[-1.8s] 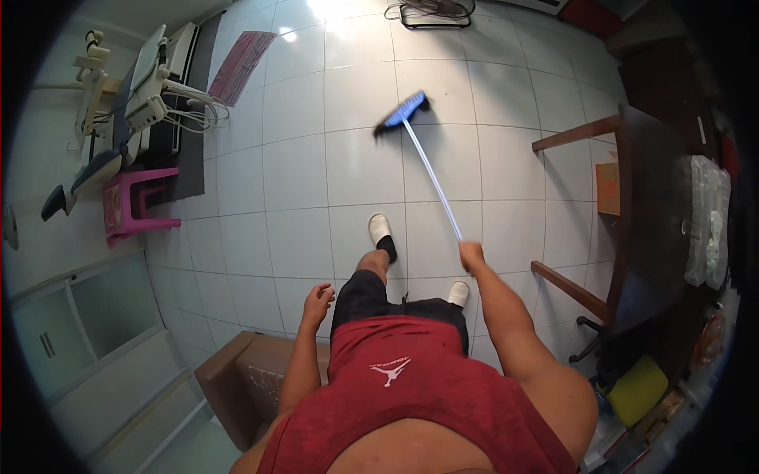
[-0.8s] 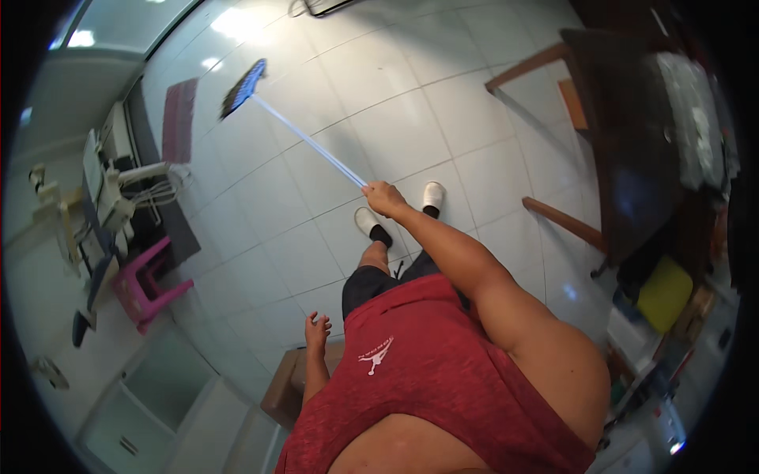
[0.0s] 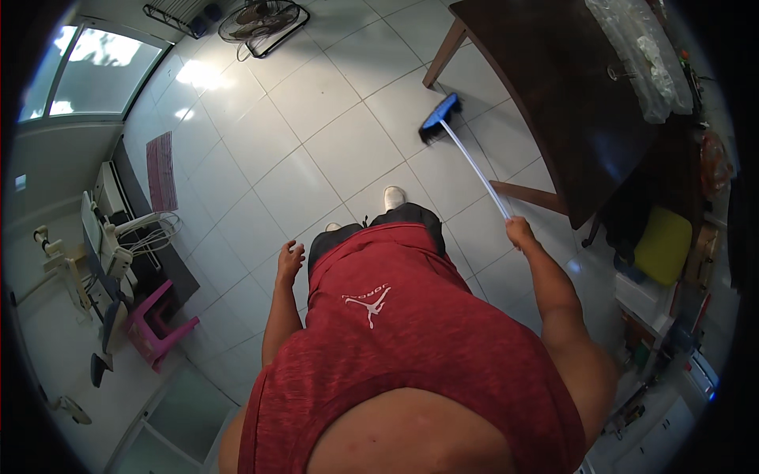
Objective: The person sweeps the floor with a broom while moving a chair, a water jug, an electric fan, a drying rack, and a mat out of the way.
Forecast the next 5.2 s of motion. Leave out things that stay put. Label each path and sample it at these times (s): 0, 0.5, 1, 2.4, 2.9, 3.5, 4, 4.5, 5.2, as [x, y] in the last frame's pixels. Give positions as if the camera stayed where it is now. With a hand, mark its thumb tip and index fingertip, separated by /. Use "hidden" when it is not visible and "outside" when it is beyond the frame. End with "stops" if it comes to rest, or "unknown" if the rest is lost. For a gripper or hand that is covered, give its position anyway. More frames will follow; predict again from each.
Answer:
blue broom with black bristles: [472, 164] [466, 126] [359, 102] [210, 90] [309, 128] [297, 116] [362, 80] [327, 69] [320, 2]
left hand: [301, 247]/[294, 244] [299, 263]/[295, 264] [276, 251]/[276, 253] [273, 246]/[275, 248] [255, 211]/[258, 214] [255, 225]/[259, 228] [268, 201]/[271, 203] [268, 137]/[269, 142] [296, 39]/[295, 47]
right hand: [506, 218]/[506, 228] [526, 174]/[529, 177] [447, 141]/[450, 150] [249, 107]/[253, 111] [384, 151]/[390, 151] [388, 142]/[398, 148] [421, 110]/[429, 116] [397, 115]/[404, 124] [478, 16]/[483, 19]

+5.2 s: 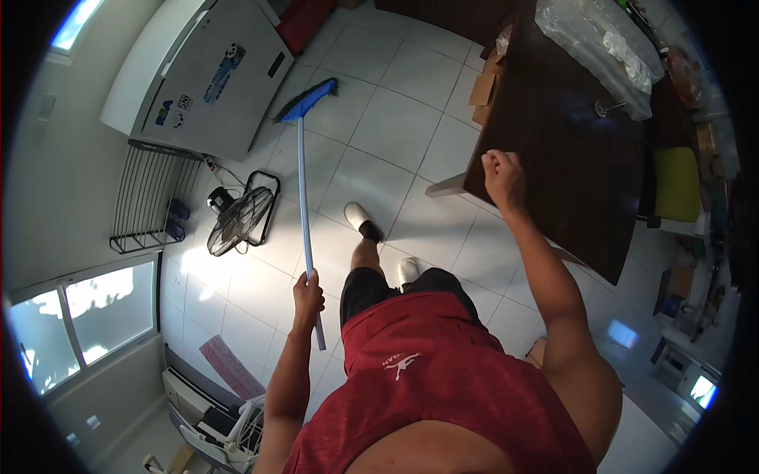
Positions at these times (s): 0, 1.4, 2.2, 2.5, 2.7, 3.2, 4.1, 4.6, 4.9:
blue broom with black bristles: [304, 207] [424, 156] [435, 145] [456, 133] [439, 142] [418, 155] [402, 131] [324, 186] [379, 164]
left hand: [315, 270]/[320, 276] [388, 200]/[386, 202] [382, 177]/[381, 177] [422, 153]/[420, 157] [397, 162]/[392, 166] [367, 167]/[364, 168] [365, 143]/[358, 148] [252, 225]/[247, 228] [327, 189]/[321, 196]
right hand: [481, 161]/[486, 157] [514, 136]/[522, 121] [510, 135]/[517, 118] [507, 130]/[514, 114] [509, 129]/[515, 112] [506, 123]/[509, 106] stops

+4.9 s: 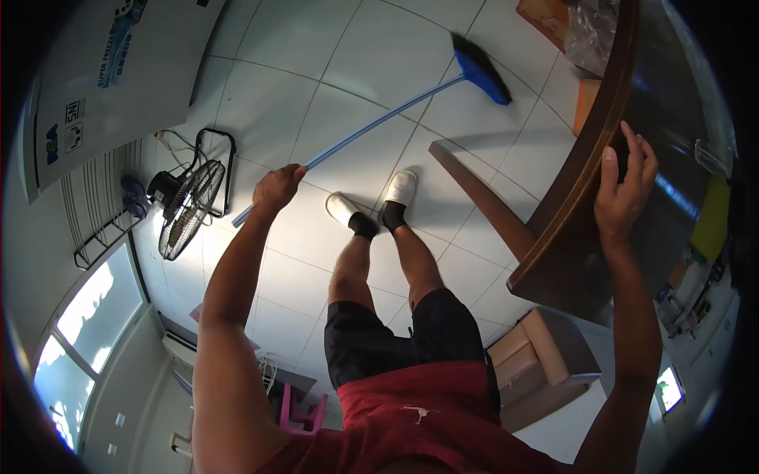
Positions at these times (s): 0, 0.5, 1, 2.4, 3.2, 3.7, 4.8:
blue broom with black bristles: [374, 123] [252, 182] [325, 95] [272, 125] [315, 41] outside [342, 26]
left hand: [296, 170]/[289, 174] [168, 288]/[168, 290] [263, 162]/[259, 177] [213, 286]/[218, 292] [206, 92]/[196, 109] outside [230, 79]/[220, 102]
right hand: [613, 150]/[624, 124] [612, 157]/[626, 132] [618, 155]/[629, 128] [606, 162]/[624, 135] [609, 196]/[624, 172] [602, 201]/[618, 174] [592, 206]/[606, 188]

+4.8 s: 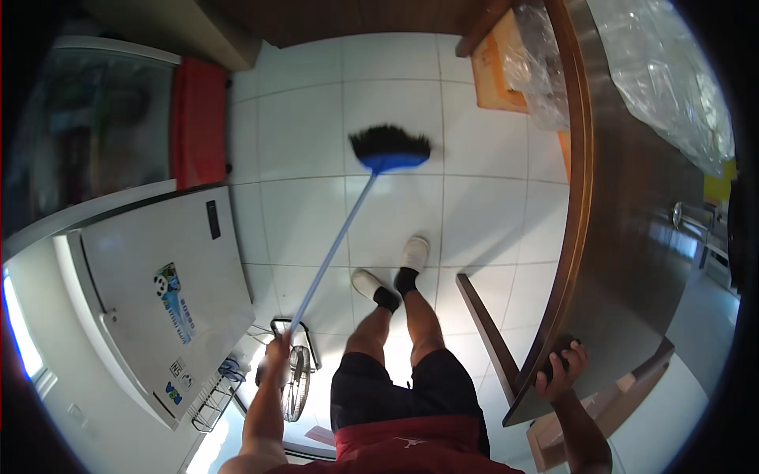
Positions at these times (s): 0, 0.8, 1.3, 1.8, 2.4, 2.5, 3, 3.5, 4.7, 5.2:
blue broom with black bristles: [339, 237] [302, 229] [338, 151] [290, 328] [302, 225] [308, 269] [270, 252] [292, 283] [278, 365] [363, 163]
left hand: [288, 328]/[287, 338] [292, 313]/[297, 326] [312, 217]/[307, 227] [267, 406]/[270, 412] [293, 294]/[294, 298] [303, 351]/[304, 355] [282, 338]/[291, 340] [304, 360]/[310, 363] [257, 453]/[259, 455] [312, 253]/[311, 253]
right hand: [543, 375]/[555, 357] [546, 368]/[560, 348] [546, 364]/[559, 343] [553, 355]/[565, 335] [566, 350]/[580, 330] [567, 351]/[580, 331] [564, 347]/[575, 328] [566, 348]/[576, 330] [558, 349]/[567, 332] [551, 356]/[561, 339]

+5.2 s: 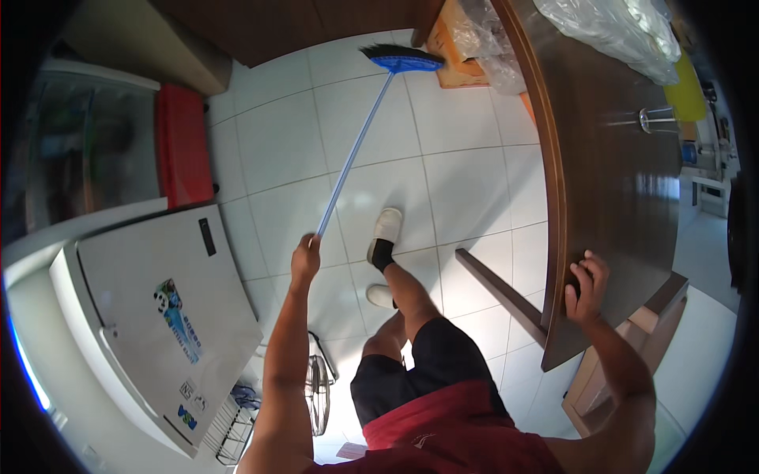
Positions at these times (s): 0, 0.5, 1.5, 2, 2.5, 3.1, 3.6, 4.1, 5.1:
blue broom with black bristles: [355, 150] [409, 173] [240, 149] [275, 161] [264, 172] [275, 161] [371, 138] [364, 223] [371, 141]
crumpled clear plastic wrap: [490, 45] [490, 45] [490, 45] [490, 45] [490, 45] [490, 45] [490, 45] [490, 45] [508, 66]
left hand: [319, 241]/[318, 244] [420, 276]/[417, 281] [266, 189]/[267, 166] [304, 196]/[301, 192] [275, 184]/[273, 183] [279, 179]/[280, 172] [347, 180]/[367, 161] [324, 72]/[331, 63] [491, 79]/[503, 89]
right hand: [573, 286]/[578, 266] [483, 265]/[497, 243] [273, 228]/[282, 210] [318, 224]/[325, 210] [320, 224]/[322, 211] [318, 237]/[329, 233] [386, 259]/[388, 267] [317, 340]/[314, 346] [276, 158]/[271, 162]

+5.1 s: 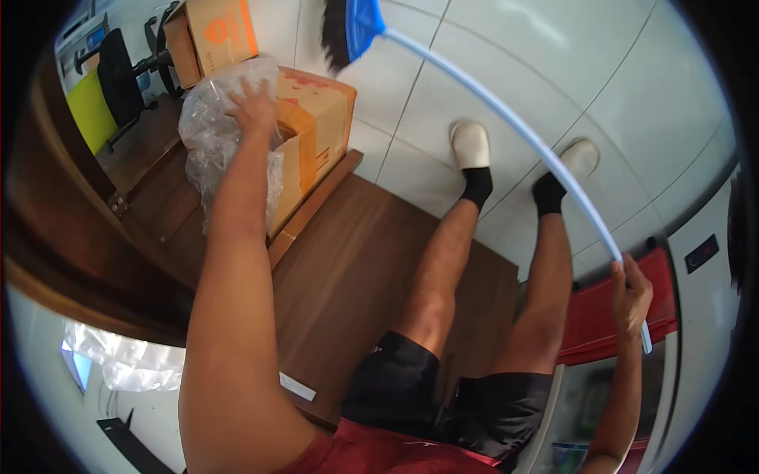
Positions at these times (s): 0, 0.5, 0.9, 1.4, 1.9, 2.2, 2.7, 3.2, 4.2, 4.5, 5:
blue broom with black bristles: [504, 113] [525, 98] [490, 104] [509, 115] [511, 125] [469, 133] [561, 86] [419, 57] hidden hidden hidden
large cardboard box with orange tape: [302, 136] [302, 136] [302, 136] [286, 130] [274, 138] [268, 138] [277, 129] [281, 118] [270, 160] stops
crumpled clear plastic wrap: [228, 136] [227, 168] [220, 147] [219, 156] [205, 162] [200, 156] [213, 164] [217, 150] [238, 220] stops
left hand: [272, 102]/[260, 85] [245, 164]/[231, 155] [252, 135]/[230, 127] [287, 147]/[270, 147] [250, 161]/[241, 161] [237, 168]/[227, 170] [263, 161]/[256, 162] [278, 143]/[268, 145] [380, 243]/[374, 238] [400, 242]/[396, 238] [353, 289]/[345, 285]
right hand: [617, 261]/[622, 256] [633, 260]/[641, 252] [623, 245]/[628, 237] [627, 240]/[634, 234] [633, 215]/[638, 206] [543, 164]/[550, 159] [700, 184]/[702, 171] [498, 94]/[513, 96] unknown

